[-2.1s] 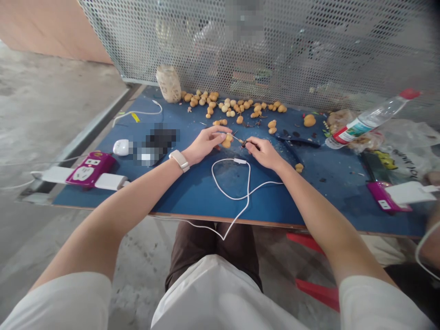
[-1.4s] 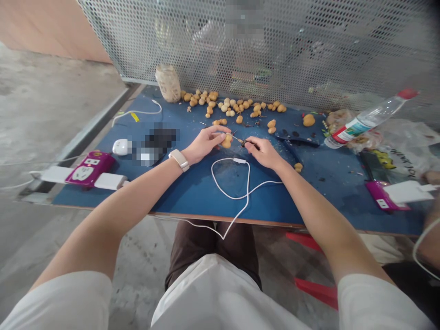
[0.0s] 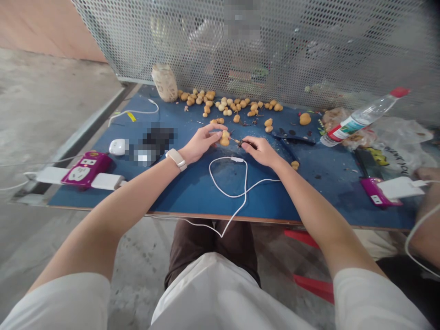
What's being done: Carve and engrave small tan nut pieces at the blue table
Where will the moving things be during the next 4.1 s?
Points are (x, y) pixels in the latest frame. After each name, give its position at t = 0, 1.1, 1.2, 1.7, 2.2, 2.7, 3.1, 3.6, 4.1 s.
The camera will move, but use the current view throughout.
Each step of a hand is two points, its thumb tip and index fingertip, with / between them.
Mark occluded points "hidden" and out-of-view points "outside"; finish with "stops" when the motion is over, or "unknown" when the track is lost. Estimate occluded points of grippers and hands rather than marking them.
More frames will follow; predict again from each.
black handheld engraving tool: (245, 144) (246, 147) (247, 143) (243, 155) (242, 157) (231, 175) (226, 177) (223, 176) (222, 179)
tan two-lobed nut piece: (225, 138) (223, 138) (220, 132) (219, 134) (221, 135) (221, 136) (219, 134) (234, 116) (247, 113)
left hand: (227, 132)/(225, 131) (227, 130)/(222, 130) (224, 126)/(218, 126) (222, 128)/(217, 125) (220, 130)/(216, 128) (220, 131)/(217, 129) (217, 130)/(213, 127) (235, 110)/(232, 107) (247, 114)/(245, 101)
right hand: (239, 143)/(241, 150) (235, 148)/(238, 151) (235, 145)/(239, 149) (233, 163)/(237, 158) (236, 162)/(231, 157) (230, 176)/(220, 176) (225, 176)/(221, 179) (220, 179)/(219, 180) (219, 183)/(220, 180)

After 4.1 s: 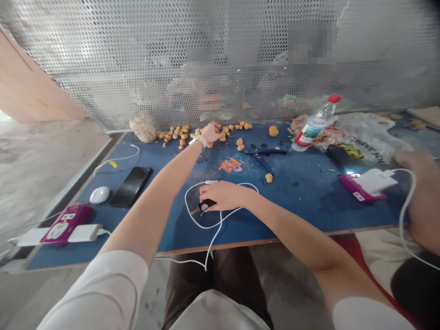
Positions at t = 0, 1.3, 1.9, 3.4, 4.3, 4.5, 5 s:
black handheld engraving tool: (206, 205) (222, 168) (235, 153) (217, 124) (223, 131) (222, 124) (218, 131)
white tool power cable: (221, 220) (225, 218) (229, 214) (242, 199) (230, 202) (235, 198) (241, 199)
left hand: (223, 138)/(218, 128) (212, 176)/(212, 172) (190, 164)/(193, 166) (208, 177)/(210, 179) (201, 168)/(208, 166) (201, 168)/(207, 168) (204, 171)/(208, 172)
right hand: (203, 210)/(204, 207) (217, 176)/(223, 173) (229, 158)/(234, 158) (218, 131)/(215, 129) (212, 140)/(211, 129) (217, 135)/(216, 125) (216, 139)/(218, 134)

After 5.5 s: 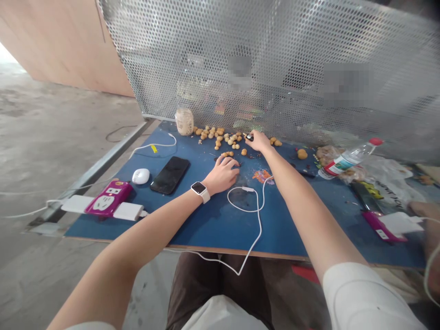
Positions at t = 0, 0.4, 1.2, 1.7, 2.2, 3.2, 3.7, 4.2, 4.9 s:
black handheld engraving tool: (250, 137) (239, 133) (267, 145) (276, 178) (262, 152) (207, 129) (208, 130) (200, 132) (244, 120)
pale tan nut piece: hidden hidden (246, 149) (252, 174) (246, 152) hidden hidden hidden hidden
white tool power cable: (258, 210) (258, 206) (258, 208) (259, 221) (255, 215) (261, 226) (262, 226) (263, 226) (254, 207)
left hand: (233, 175)/(236, 177) (235, 176)/(236, 179) (237, 164)/(240, 147) (248, 177)/(248, 171) (237, 178)/(243, 171) (255, 195)/(245, 196) (257, 196)/(248, 197) (258, 194)/(251, 195) (247, 177)/(241, 185)
right hand: (246, 143)/(247, 138) (242, 138)/(236, 136) (242, 154)/(252, 149) (255, 176)/(256, 174) (249, 152)/(250, 152) (210, 137)/(206, 135) (209, 139)/(206, 131) (204, 136)/(196, 134) (228, 121)/(226, 119)

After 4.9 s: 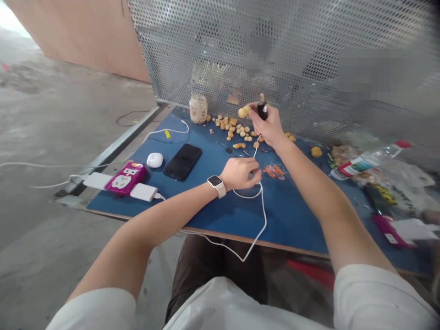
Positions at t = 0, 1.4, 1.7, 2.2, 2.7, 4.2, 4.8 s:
black handheld engraving tool: (262, 110) (269, 175) (269, 176) (263, 179) (262, 176) (265, 175) (266, 175)
large tan nut piece: (243, 112) (254, 175) (252, 175) stops
white tool power cable: (263, 200) (262, 210) (261, 210) (260, 208) (260, 209) (264, 210) (264, 210)
left hand: (258, 170)/(250, 177) (252, 178)/(247, 177) (252, 179)/(248, 178) (250, 180)/(248, 180) (248, 179)/(244, 179) (254, 180)/(246, 179) (254, 179)/(245, 178)
right hand: (245, 109)/(242, 108) (255, 177)/(257, 176) (256, 178)/(261, 179) (255, 182)/(261, 182) (253, 180)/(261, 180) (250, 180)/(258, 179) (251, 177)/(258, 177)

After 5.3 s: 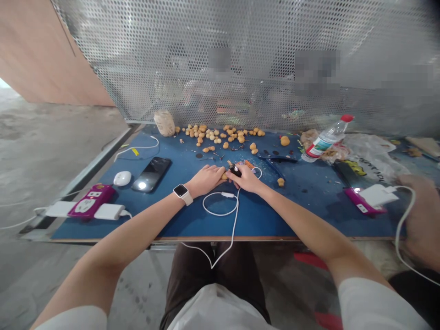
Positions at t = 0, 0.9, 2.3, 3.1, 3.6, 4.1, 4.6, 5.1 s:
black handheld engraving tool: (235, 171) (234, 187) (233, 182) (233, 176) (226, 172) (235, 165) (244, 161) (247, 160)
large tan nut piece: (225, 175) (213, 167) (209, 159) (206, 153) (203, 153) (203, 161) (184, 150) (190, 149)
white tool power cable: (237, 207) (239, 210) (240, 211) (239, 211) (237, 216) stops
left hand: (226, 178)/(221, 178) (211, 172)/(212, 169) (206, 161)/(212, 159) (209, 157)/(209, 158) (213, 153)/(204, 157) (202, 165)/(203, 163) (179, 155)/(184, 153) (187, 154)/(191, 151)
right hand: (219, 174)/(231, 178) (224, 200)/(229, 191) (220, 192)/(231, 188) (218, 183)/(230, 182) (219, 169)/(222, 176) (226, 164)/(228, 168) (231, 164)/(236, 162) (239, 162)/(241, 161)

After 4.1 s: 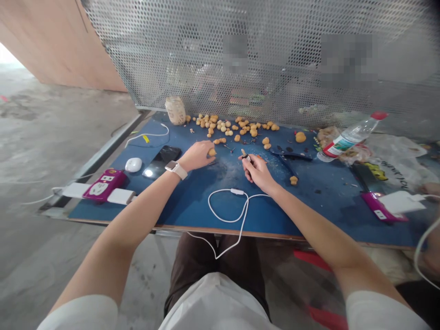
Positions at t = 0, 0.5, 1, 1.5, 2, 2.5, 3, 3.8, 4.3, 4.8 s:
black handheld engraving tool: (246, 159) (255, 156) (258, 154) (246, 170) (248, 163) stops
large tan nut piece: (212, 152) (193, 140) (198, 139) (203, 138) (218, 147) (219, 149) stops
left hand: (211, 156)/(211, 154) (187, 145)/(192, 143) (196, 144)/(200, 142) (201, 142)/(202, 142) (229, 155)/(219, 152) (229, 157)/(220, 156) (227, 157)/(225, 158) (229, 156)/(221, 157) stops
right hand: (237, 157)/(238, 162) (242, 157)/(246, 156) (249, 156)/(251, 155) (232, 176)/(238, 173) (236, 162)/(239, 167) stops

